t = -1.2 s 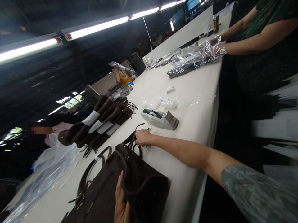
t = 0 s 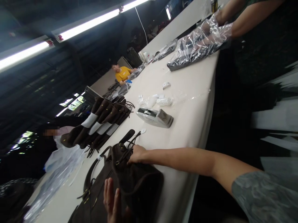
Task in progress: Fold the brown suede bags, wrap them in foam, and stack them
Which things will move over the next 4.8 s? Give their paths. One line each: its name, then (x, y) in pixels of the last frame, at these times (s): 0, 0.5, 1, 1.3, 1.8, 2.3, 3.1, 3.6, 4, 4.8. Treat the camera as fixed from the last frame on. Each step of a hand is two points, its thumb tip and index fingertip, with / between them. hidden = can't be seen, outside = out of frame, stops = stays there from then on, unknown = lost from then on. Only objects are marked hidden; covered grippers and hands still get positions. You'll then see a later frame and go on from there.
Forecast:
brown suede bag: (112, 192) (114, 190) (116, 184) (115, 183) (118, 183) (116, 182) (108, 198) (96, 221) (116, 214) (118, 213)
left hand: (128, 200)/(118, 190) (132, 194)/(129, 181) (132, 193)/(131, 177) (138, 178)/(140, 161) (141, 178)/(143, 163) (144, 176)/(145, 162) (143, 186)/(144, 168) (148, 192)/(157, 183) outside/(98, 221) outside
right hand: (127, 166)/(128, 154) (134, 152)/(135, 150) (126, 150)/(126, 149) (130, 145)/(130, 140) (143, 155)/(141, 150) (151, 155)/(145, 143) (138, 148)/(134, 137) (138, 184)/(130, 173) (155, 177)/(137, 180) (70, 213)/(66, 215)

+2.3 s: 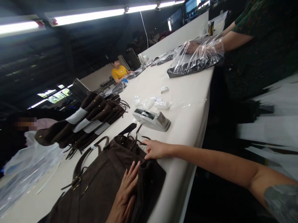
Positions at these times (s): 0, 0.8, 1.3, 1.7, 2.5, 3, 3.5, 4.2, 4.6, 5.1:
brown suede bag: (105, 189) (92, 210) outside outside outside (117, 200) (115, 194) (118, 198) (107, 209) outside
left hand: (136, 182)/(140, 167) (135, 194)/(138, 174) (140, 200)/(153, 190) outside outside outside outside/(56, 222) outside outside outside
right hand: (146, 159)/(139, 146) (131, 151)/(128, 139) (130, 192)/(122, 178) (149, 184)/(129, 187) outside (66, 221)/outside (66, 219)/outside (66, 220)/(57, 222) outside outside

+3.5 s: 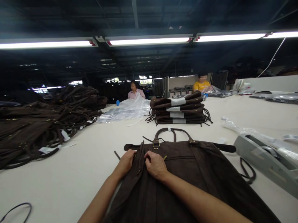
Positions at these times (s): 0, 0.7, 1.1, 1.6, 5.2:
brown suede bag: (182, 185) (178, 190) (181, 192) (184, 194) (183, 196)
left hand: (135, 154)/(138, 153) (129, 147)/(126, 149) (136, 176)/(128, 177) (125, 201)/(127, 193) unknown
right hand: (148, 159)/(145, 160) (147, 160)/(143, 154) (143, 164)/(134, 157) (143, 163)/(145, 168) (130, 155)/(133, 154)

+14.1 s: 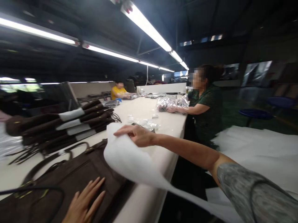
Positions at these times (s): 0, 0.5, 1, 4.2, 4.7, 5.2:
brown suede bag: (74, 189) (46, 219) outside (78, 211) (79, 214) outside
white foam strip: (142, 167) (128, 194) (170, 186) hidden (51, 155) (36, 160)
left hand: (101, 196)/(104, 184) (107, 207)/(106, 186) outside/(101, 201) unknown
right hand: (126, 139)/(113, 138) (116, 177)/(117, 147) (161, 148)/(160, 148) (53, 171)/(62, 165) (57, 161)/(62, 160) (46, 168)/(50, 165)

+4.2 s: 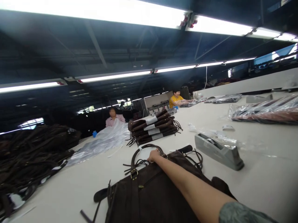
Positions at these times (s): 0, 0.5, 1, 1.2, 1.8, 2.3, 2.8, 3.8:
brown suede bag: (161, 195) (161, 198) (154, 206) (153, 203) (158, 209) stops
white foam strip: hidden (145, 145) (143, 146) (154, 175) (156, 178) (157, 173) (158, 174) (166, 211)
right hand: (147, 156)/(150, 153) (148, 150)/(149, 150) (146, 153)/(147, 152) (162, 178)/(156, 176) (168, 190)/(160, 186) (170, 190)/(165, 191) outside (169, 195)/(178, 200)

